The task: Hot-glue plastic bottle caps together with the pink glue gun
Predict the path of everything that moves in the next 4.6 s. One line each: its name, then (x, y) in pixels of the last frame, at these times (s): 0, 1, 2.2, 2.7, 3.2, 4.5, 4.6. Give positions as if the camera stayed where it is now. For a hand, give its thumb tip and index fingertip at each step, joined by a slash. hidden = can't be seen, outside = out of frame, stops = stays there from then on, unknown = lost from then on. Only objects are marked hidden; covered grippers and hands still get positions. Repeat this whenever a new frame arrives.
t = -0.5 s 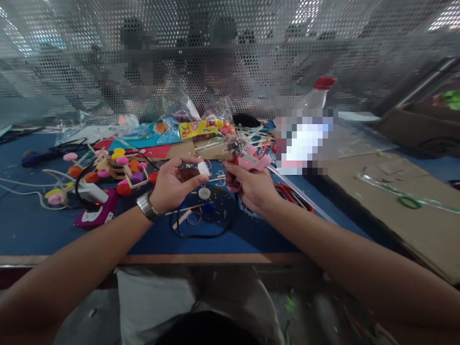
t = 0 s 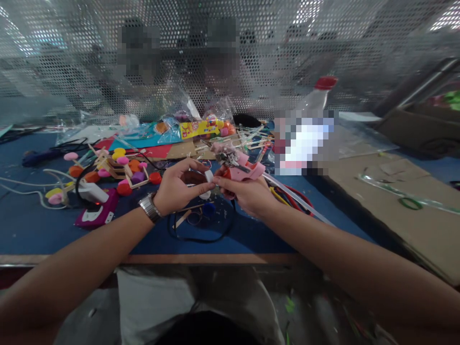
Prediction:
left hand: (217, 191)/(204, 174) (217, 189)/(201, 176) (216, 187)/(205, 177) (217, 188)/(205, 177) (216, 188)/(206, 176) (213, 180)/(200, 172) (211, 178)/(200, 171)

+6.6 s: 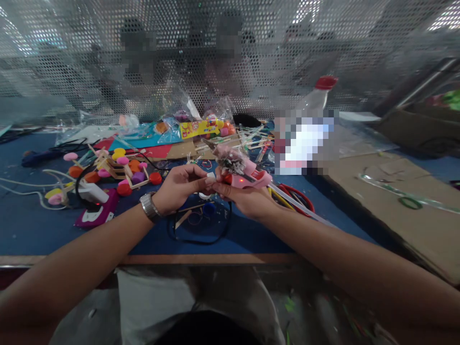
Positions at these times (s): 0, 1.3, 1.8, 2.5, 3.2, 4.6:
pink hot glue gun: (241, 171) (247, 163) (243, 165) (247, 162) (227, 161) (230, 164)
white plastic bottle cap: (211, 177) (218, 169) (217, 171) (220, 166) (203, 166) (205, 169)
right hand: (210, 183)/(218, 183) (218, 174)/(225, 169) (217, 174)/(221, 172) (220, 168)/(227, 169) (198, 171)/(211, 171) (202, 176)/(211, 173)

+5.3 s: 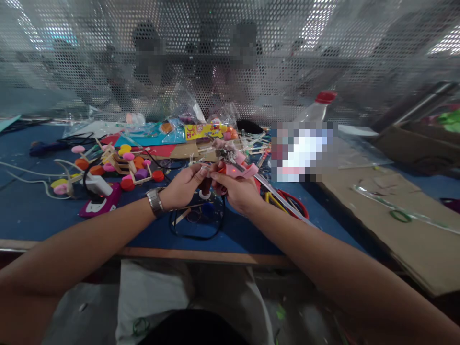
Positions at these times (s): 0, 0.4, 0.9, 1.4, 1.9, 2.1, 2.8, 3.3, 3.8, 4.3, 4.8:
pink hot glue gun: (234, 166) (236, 165) (235, 164) (237, 161) (238, 163) (238, 164) (239, 164) (237, 166) (239, 165) (245, 160) (244, 159)
left hand: (211, 168)/(211, 180) (212, 169)/(209, 182) (215, 168)/(208, 181) (214, 171)/(215, 170) (211, 168)/(213, 171) (212, 169)/(213, 174) (211, 168)/(210, 180) (215, 171)/(213, 179) (214, 170)/(214, 178) (205, 165)/(209, 176) (203, 173)/(210, 172)
right hand: (210, 172)/(217, 170) (210, 172)/(219, 167) (210, 170)/(217, 172) (213, 166)/(221, 166) (212, 170)/(217, 167) (207, 172)/(215, 171) (212, 168)/(218, 168) (207, 175)/(215, 173) (208, 174)/(217, 171) (218, 162)/(226, 162) (219, 161)/(226, 162)

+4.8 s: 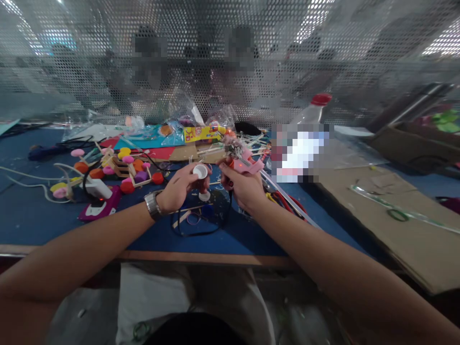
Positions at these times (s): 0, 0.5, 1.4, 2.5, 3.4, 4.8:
pink hot glue gun: (242, 161) (240, 161) (239, 161) (232, 167) (247, 167) (251, 176)
white plastic bottle cap: (200, 172) (203, 168) (196, 169) (205, 172) (204, 169) (210, 171)
left hand: (203, 175)/(209, 175) (207, 167)/(207, 175) (202, 166)/(191, 184) (211, 172)/(210, 176) (211, 176)/(202, 163) (214, 181)/(208, 167)
right hand: (218, 163)/(225, 164) (215, 164)/(223, 164) (215, 164)/(222, 166) (203, 180)/(210, 173) (231, 176)/(235, 176) (233, 183)/(233, 182)

